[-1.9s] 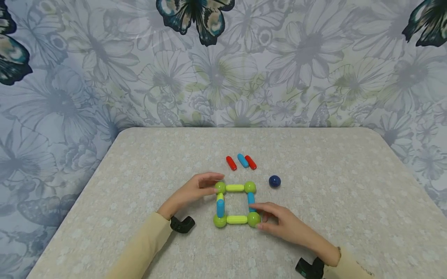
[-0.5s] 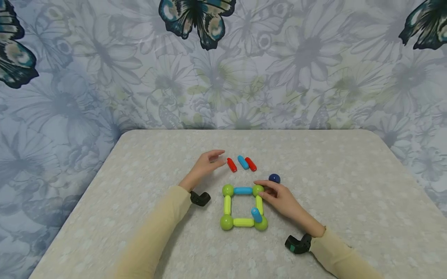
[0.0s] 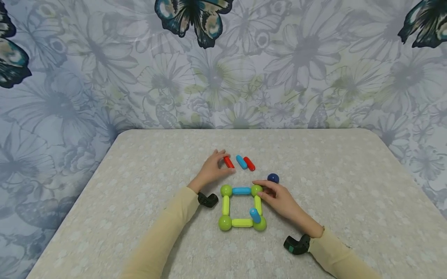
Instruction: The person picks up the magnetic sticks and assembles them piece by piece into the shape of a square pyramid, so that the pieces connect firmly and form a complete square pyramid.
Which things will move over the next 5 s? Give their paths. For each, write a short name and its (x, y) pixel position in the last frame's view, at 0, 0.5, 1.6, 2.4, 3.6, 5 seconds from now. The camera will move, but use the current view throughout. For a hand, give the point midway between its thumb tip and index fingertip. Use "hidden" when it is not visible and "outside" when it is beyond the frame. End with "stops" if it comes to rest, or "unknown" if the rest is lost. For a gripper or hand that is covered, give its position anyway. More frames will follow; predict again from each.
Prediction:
red magnetic stick: (229, 163) (218, 161) (224, 209) (224, 212) (253, 219) (253, 218)
blue magnetic stick: (242, 162) (242, 162) (242, 162) (242, 162) (241, 162) (226, 200)
blue magnetic stick: (255, 215) (255, 215) (255, 215) (256, 214) (262, 190) (261, 190)
left hand: (226, 162) (216, 159) (218, 196) (221, 192) (235, 159) (222, 193)
right hand: (250, 188) (249, 187) (251, 187) (251, 220) (256, 190) (256, 190)

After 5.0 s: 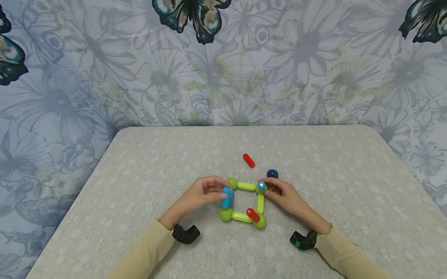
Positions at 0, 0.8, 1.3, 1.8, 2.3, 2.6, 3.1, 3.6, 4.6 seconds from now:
red magnetic stick: (253, 215) (253, 215) (253, 216) (260, 197) (264, 191) (264, 191) (264, 190) (263, 188) (258, 183)
blue magnetic stick: (226, 198) (228, 202) (228, 202) (239, 212) (249, 211) stops
red magnetic stick: (249, 160) (249, 160) (249, 160) (249, 160) (249, 160) (248, 161) (234, 159) (213, 177) (222, 201)
blue magnetic stick: (261, 187) (261, 186) (259, 186) (240, 176) (236, 177) (231, 176) stops
left hand: (222, 190) (221, 174) (227, 183) (212, 198) (225, 157) (241, 160) (228, 162) (210, 179) (219, 203)
right hand: (255, 187) (260, 188) (249, 221) (253, 196) (255, 190) (255, 190) (256, 190) (254, 187) (251, 180)

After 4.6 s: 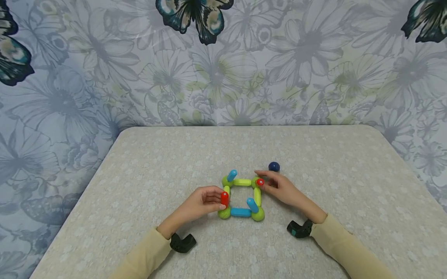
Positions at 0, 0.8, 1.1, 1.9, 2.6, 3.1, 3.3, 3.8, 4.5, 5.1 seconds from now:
red magnetic stick: (260, 183) (259, 182) (259, 182) (255, 181) (247, 186) stops
dark blue magnetic ball: (274, 167) (274, 167) (274, 167) (274, 167) (274, 167) (274, 167) (274, 167) (267, 164) (241, 166) (231, 179)
left hand: (221, 202) (225, 200) (228, 198) (227, 180) (225, 184) (224, 184) (218, 182) (227, 200) stops
right hand: (253, 180) (244, 203) (244, 202) (245, 183) (239, 186) (242, 184) (259, 168) (267, 167) (247, 172) (235, 183)

